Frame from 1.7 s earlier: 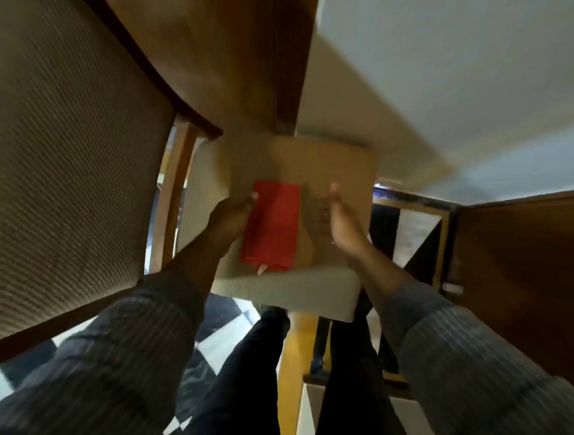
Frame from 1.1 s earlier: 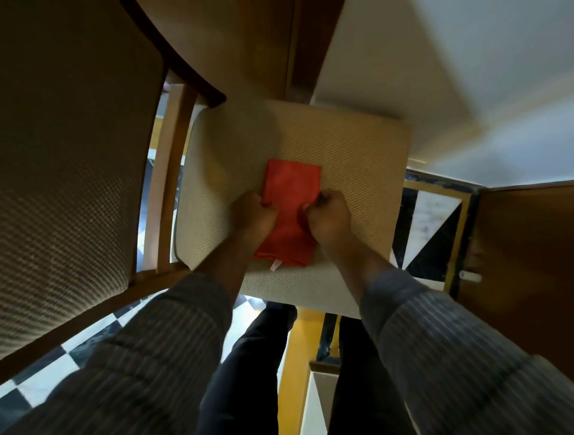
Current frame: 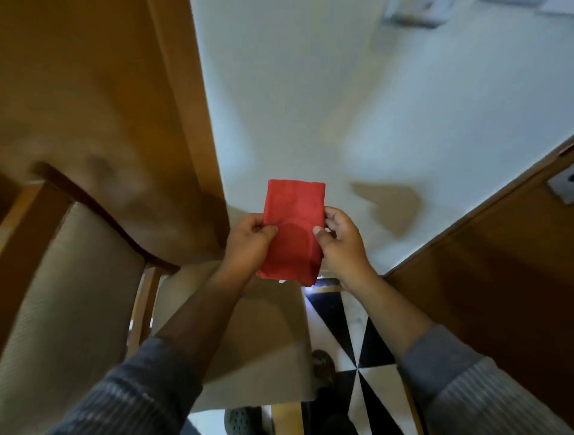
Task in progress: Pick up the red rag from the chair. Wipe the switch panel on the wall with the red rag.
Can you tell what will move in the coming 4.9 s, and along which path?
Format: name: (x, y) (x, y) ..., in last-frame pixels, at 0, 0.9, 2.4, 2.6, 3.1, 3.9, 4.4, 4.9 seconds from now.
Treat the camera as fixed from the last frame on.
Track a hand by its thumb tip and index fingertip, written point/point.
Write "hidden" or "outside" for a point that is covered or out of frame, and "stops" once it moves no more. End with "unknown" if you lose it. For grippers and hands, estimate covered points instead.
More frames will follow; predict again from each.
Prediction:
folded red rag: (293, 231) (564, 23) outside outside outside outside outside outside
left hand: (273, 228)/(277, 224) (501, 21)/(511, 10) outside outside outside outside outside outside
right hand: (316, 225)/(316, 208) (567, 28)/outside (474, 1)/outside outside outside (484, 4)/outside outside (488, 4)/outside

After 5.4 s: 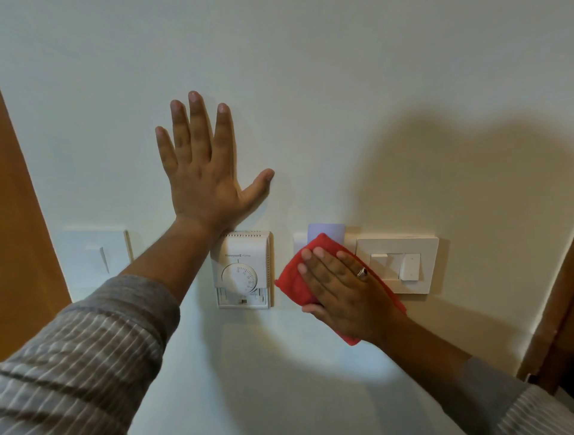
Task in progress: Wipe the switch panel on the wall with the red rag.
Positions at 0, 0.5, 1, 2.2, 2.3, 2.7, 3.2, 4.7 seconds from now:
folded red rag: (338, 288) (349, 287) (351, 296) (357, 300) (350, 297) (352, 299) (338, 295) (274, 349)
left hand: (267, 162)/(215, 102) (269, 164)/(216, 103) (267, 164)/(215, 101) (269, 168)/(216, 104) (268, 168)/(215, 104) (268, 169)/(215, 105) (270, 168)/(216, 104) (223, 345)/(230, 324)
right hand: (302, 297)/(302, 257) (313, 298)/(311, 256) (315, 311)/(314, 267) (322, 325)/(326, 269) (313, 320)/(328, 260) (323, 323)/(310, 276) (300, 318)/(323, 257) (292, 285)/(292, 285)

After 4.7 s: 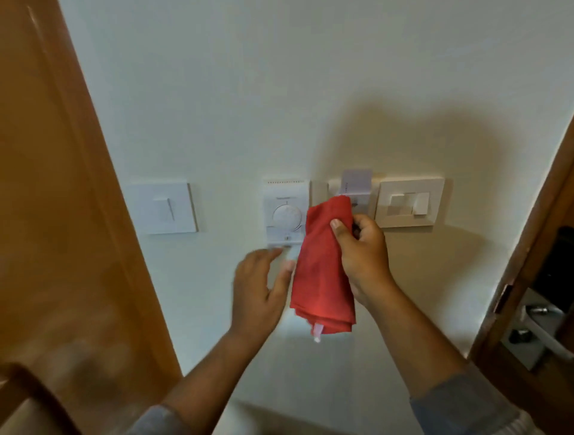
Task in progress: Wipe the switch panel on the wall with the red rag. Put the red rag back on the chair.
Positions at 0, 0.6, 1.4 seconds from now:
folded red rag: (325, 265) (218, 340) outside
left hand: (290, 260)/(286, 251) (194, 309)/(207, 315) outside
right hand: (335, 216)/(335, 217) (240, 320)/(250, 293) outside

